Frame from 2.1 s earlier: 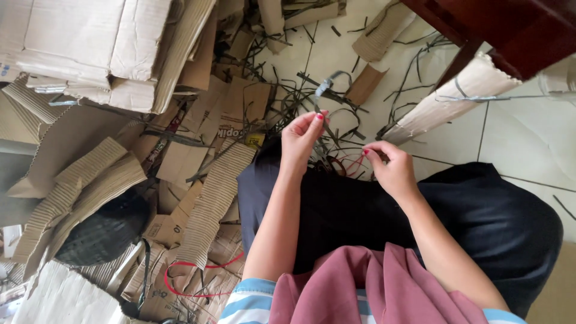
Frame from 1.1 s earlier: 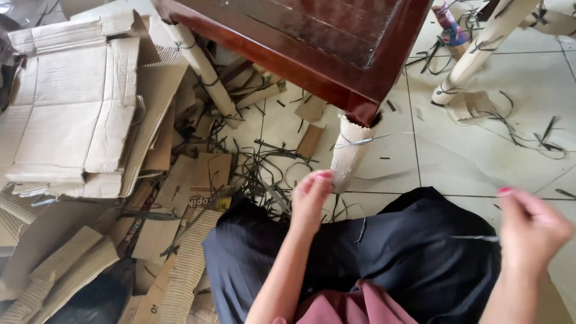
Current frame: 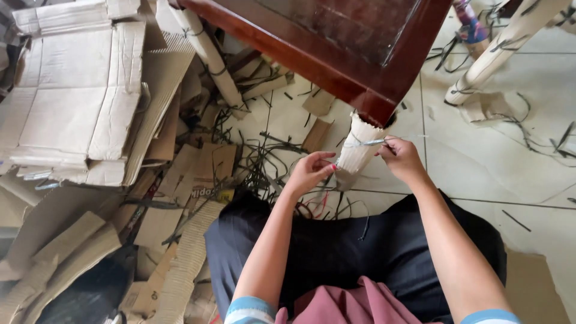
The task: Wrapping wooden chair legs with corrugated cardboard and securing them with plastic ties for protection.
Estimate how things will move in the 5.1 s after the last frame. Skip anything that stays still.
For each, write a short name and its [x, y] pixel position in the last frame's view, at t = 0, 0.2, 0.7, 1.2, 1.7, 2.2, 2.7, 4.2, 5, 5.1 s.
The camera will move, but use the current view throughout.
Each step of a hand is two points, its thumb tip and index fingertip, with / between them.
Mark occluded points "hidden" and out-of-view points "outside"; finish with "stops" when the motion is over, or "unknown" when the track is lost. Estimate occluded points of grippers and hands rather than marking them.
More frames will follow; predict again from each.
gray plastic tie: [362, 148] [356, 150] [337, 173] [358, 176] [364, 184] [349, 179] [343, 174] [340, 175] [356, 186] [355, 185]
left hand: [335, 169]/[333, 154] [324, 164]/[327, 157] [326, 183]/[323, 181] [358, 186]/[361, 184] [359, 183]/[363, 183] [344, 173]/[346, 173] [335, 180]/[332, 175] [307, 156]/[310, 155] [356, 178]/[361, 177] [356, 179]/[357, 177]
right hand: [380, 148]/[380, 157] [376, 157]/[380, 146] [345, 173]/[371, 160] [350, 176]/[371, 170] [357, 201]/[360, 194] [356, 181]/[355, 179] [354, 183]/[354, 183] [371, 179]/[372, 180] [365, 204]/[364, 205] [359, 203]/[357, 204]

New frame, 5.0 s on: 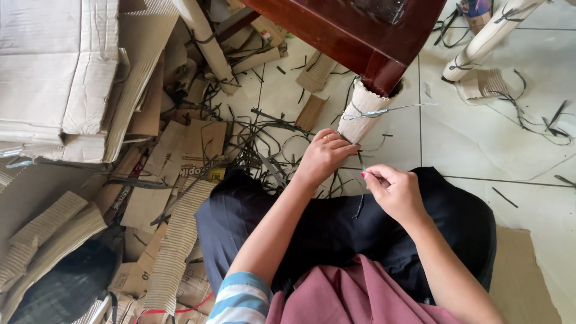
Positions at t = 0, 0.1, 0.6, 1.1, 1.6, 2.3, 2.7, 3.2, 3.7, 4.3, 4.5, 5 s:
black-handled scissors: [275, 171] [275, 171] [275, 171] [275, 171] [275, 171] [275, 171] [275, 171] [264, 162] [304, 181] [323, 189] [319, 190] [236, 225]
gray plastic tie: [359, 155] [359, 153] [352, 147] [344, 141] [342, 143] [343, 147] [352, 147] stops
gray plastic tie: hidden hidden hidden hidden hidden hidden hidden [263, 140] [306, 160] [274, 136] [267, 110] [263, 109]
left hand: [356, 148]/[361, 146] [356, 148]/[357, 147] [348, 148]/[346, 148] [343, 157]/[333, 133] [345, 155]/[327, 142] [334, 144]/[323, 149] [291, 160]/[288, 155] [275, 160]/[271, 149] [308, 172]/[307, 160] [269, 135]/[274, 124] [262, 124]/[263, 113] [253, 116]/[249, 101]
right hand: [365, 174]/[365, 176] [361, 174]/[358, 175] [356, 155]/[357, 153] [359, 150]/[353, 147] [351, 152]/[348, 153] [371, 148]/[371, 146] [352, 189]/[353, 182] [313, 191]/[317, 178] [349, 207]/[356, 197] [356, 202]/[364, 192] [343, 203]/[351, 197] [345, 218]/[325, 204]

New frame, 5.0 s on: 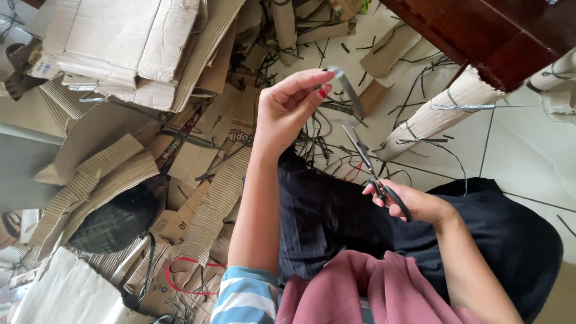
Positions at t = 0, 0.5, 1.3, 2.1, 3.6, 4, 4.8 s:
black-handled scissors: [374, 177] [432, 220] [426, 241] [400, 176] [373, 148] [351, 119] [325, 43]
gray plastic tie: [342, 83] [352, 127] [321, 174] [359, 151] [355, 134] [350, 132] [328, 114]
left hand: [330, 89]/[330, 73] [348, 143]/[362, 109] [323, 179]/[338, 118] [365, 136]/[389, 122] [348, 131]/[354, 141] [344, 130]/[350, 136] [316, 152]/[316, 159]
right hand: [392, 213]/[368, 195] [417, 235]/[402, 218] [417, 234]/[377, 215] [427, 211]/[392, 201] [361, 164]/[371, 151] [350, 136]/[354, 132] [352, 60]/[363, 64]

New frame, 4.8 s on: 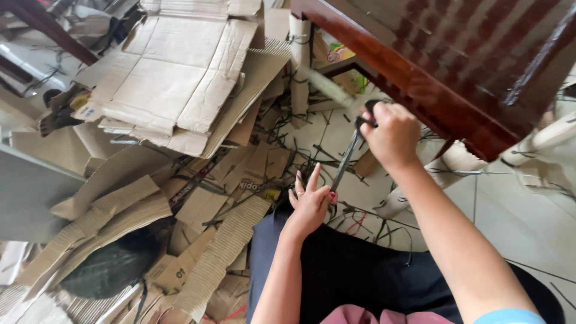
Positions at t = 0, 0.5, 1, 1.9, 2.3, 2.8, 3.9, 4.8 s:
black-handled scissors: [351, 104] [345, 85] [364, 227] [356, 235] [363, 239] stops
gray plastic tie: [345, 162] [330, 138] [317, 156] [333, 153] [379, 170] [375, 203] [391, 204] [391, 213]
left hand: [331, 195]/[331, 202] [324, 178]/[330, 182] [317, 168]/[316, 173] [340, 147]/[345, 159] [374, 192]/[375, 203] [374, 206]/[376, 208] [380, 191]/[389, 186] [385, 220]/[385, 221]
right hand: [367, 119]/[377, 122] [354, 105]/[367, 103] [362, 254]/[382, 248] [360, 243]/[366, 239] [372, 174]/[367, 188] [384, 224]/[387, 225] [415, 192]/[414, 197] [400, 221]/[393, 214]

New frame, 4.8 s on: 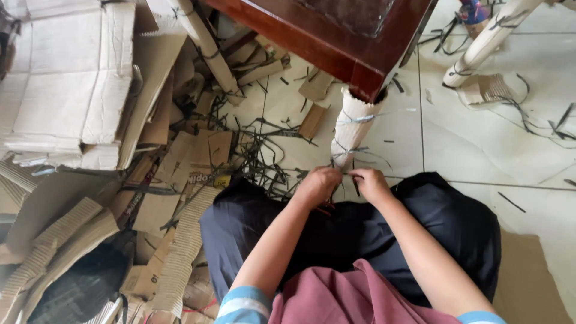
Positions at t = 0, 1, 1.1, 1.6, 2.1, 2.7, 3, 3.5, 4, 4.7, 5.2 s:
left hand: [339, 181]/[340, 182] [340, 179]/[334, 170] [339, 179]/[332, 170] [337, 177]/[340, 178] [324, 180]/[330, 184] [350, 181]/[347, 172] [348, 177]/[349, 172] [342, 177]/[342, 176] [339, 179]/[332, 163] [340, 172]/[325, 164] [326, 166]/[319, 159]
right hand: [356, 178]/[348, 173] [346, 172]/[350, 170] [345, 171]/[344, 172] [341, 178]/[339, 178] [370, 168]/[368, 170] [361, 179]/[360, 177] [351, 184]/[350, 181] [345, 178]/[346, 173] [348, 173]/[343, 172] [344, 171]/[341, 168] [355, 168]/[353, 167]

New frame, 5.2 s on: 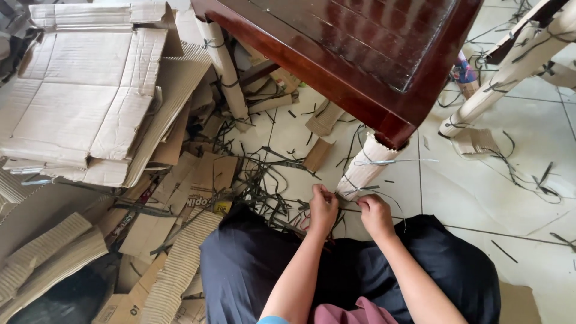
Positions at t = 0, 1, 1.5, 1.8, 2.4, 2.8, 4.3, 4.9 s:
dark red wooden chair: [356, 50] [356, 50] [356, 50] [356, 50] [356, 50] [356, 50] [384, 47] [386, 58]
gray plastic tie: hidden hidden [289, 207] [330, 226] [347, 266] [383, 203] [294, 208] [273, 183]
left hand: [332, 198]/[326, 191] [346, 265]/[345, 264] [352, 272]/[348, 271] [335, 243]/[325, 238] [358, 243]/[362, 254] [365, 216]/[337, 182] [310, 207]/[293, 185] [282, 181]/[252, 163]
right hand: [360, 202]/[359, 201] [327, 223]/[326, 220] [290, 215]/[283, 206] [330, 227]/[322, 225] [349, 268]/[346, 238] [400, 210]/[401, 204] [379, 167]/[372, 150] [362, 183]/[358, 158]

